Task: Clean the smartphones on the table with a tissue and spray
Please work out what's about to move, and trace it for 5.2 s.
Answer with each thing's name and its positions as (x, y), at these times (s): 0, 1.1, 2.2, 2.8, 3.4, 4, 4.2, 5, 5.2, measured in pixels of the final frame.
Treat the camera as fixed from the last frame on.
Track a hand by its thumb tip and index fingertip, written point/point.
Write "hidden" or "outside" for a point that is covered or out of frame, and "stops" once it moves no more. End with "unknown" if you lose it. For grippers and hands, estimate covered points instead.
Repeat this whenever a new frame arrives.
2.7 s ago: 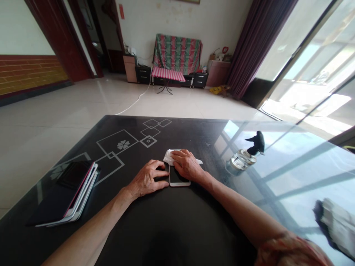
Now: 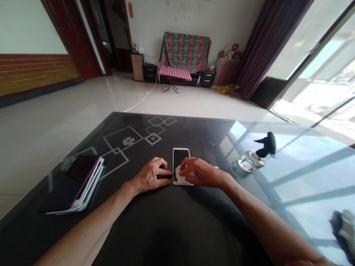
white tissue: (184, 174) (180, 155) (180, 154) (185, 166) (187, 173) (181, 153) (183, 157) (187, 156) (190, 164)
left hand: (170, 182)/(175, 175) (167, 172)/(171, 171) (155, 168)/(161, 174) (160, 168)/(173, 163) (161, 169)/(174, 164) stops
right hand: (189, 175)/(181, 179) (179, 158)/(172, 155) (179, 156)/(172, 154) (185, 170)/(176, 167) (190, 180)/(179, 173) (181, 156)/(174, 152) (182, 163)/(175, 160) (186, 158)/(180, 156) (192, 167)/(183, 162)

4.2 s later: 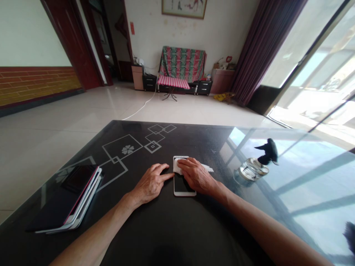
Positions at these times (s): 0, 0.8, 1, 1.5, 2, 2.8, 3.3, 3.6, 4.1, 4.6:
white tissue: (184, 166) (188, 165) (191, 173) (188, 174) (191, 176) (190, 190) (193, 188) (192, 188) (189, 188) (188, 185)
right hand: (183, 171)/(176, 168) (187, 167)/(180, 165) (193, 176)/(184, 171) (190, 177)/(182, 171) (193, 184)/(183, 175) (191, 201)/(174, 191) (190, 194)/(182, 191) (190, 194)/(181, 189) (186, 194)/(178, 191) (185, 198)/(174, 185)

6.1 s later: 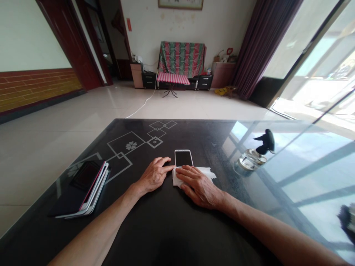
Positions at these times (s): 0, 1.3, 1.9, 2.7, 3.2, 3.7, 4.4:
white tissue: (187, 176) (191, 155) (192, 155) (191, 156) (188, 158) (182, 161) (182, 162)
right hand: (182, 186)/(174, 177) (187, 153)/(182, 156) (188, 151)/(184, 155) (186, 153)/(185, 158) (184, 157)/(179, 159) (177, 165)/(171, 165) (178, 165)/(172, 165)

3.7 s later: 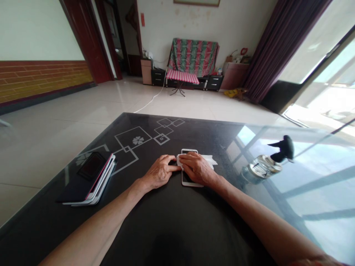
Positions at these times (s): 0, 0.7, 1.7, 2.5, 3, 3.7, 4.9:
white tissue: (190, 160) (189, 162) (197, 156) (191, 157) (196, 159) (197, 159) (199, 159)
right hand: (184, 165)/(177, 164) (185, 164)/(178, 163) (193, 156)/(188, 156) (188, 160)/(182, 158) (193, 157)/(186, 156) (187, 158)/(183, 158) (191, 159)/(188, 159)

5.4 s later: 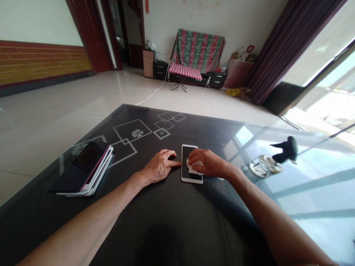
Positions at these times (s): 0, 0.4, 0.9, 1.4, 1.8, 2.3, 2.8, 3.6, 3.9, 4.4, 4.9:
white tissue: (195, 167) (198, 155) (192, 163) (192, 161) (190, 163) (192, 160) (196, 161) (206, 158) (209, 158) (210, 161) (206, 162)
left hand: (169, 164)/(184, 165) (170, 164)/(183, 165) (169, 164)/(183, 165) (171, 163)/(181, 163) (171, 163)/(181, 162) (169, 164)/(182, 164) (174, 164)/(181, 159) (199, 188)/(192, 156) (188, 183)/(194, 155) (182, 172)/(179, 148) (183, 172)/(180, 148)
right hand: (194, 164)/(188, 166) (194, 153)/(189, 154) (190, 162)/(186, 164) (189, 160)/(183, 161) (187, 162)/(182, 164) (189, 161)/(185, 161) (193, 167)/(188, 159) (196, 156)/(192, 152) (198, 155)/(196, 152) (200, 156)/(196, 156) (195, 158)/(190, 154)

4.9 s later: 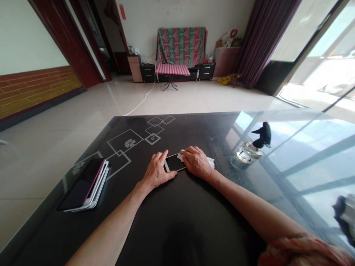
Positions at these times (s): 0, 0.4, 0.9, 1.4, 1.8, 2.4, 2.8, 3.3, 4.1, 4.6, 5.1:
white tissue: (195, 159) (194, 157) (203, 157) (191, 165) (193, 158) (192, 155) (192, 156) (191, 160) (191, 162) (193, 160) (195, 160)
right hand: (184, 157)/(180, 154) (183, 156)/(180, 156) (194, 152)/(194, 155) (181, 164)/(179, 164) (184, 154)/(183, 156) (182, 151)/(182, 152) (182, 152)/(181, 152) (182, 156)/(180, 157) (180, 158)/(180, 159) (183, 157)/(183, 158) (186, 155)/(185, 157)

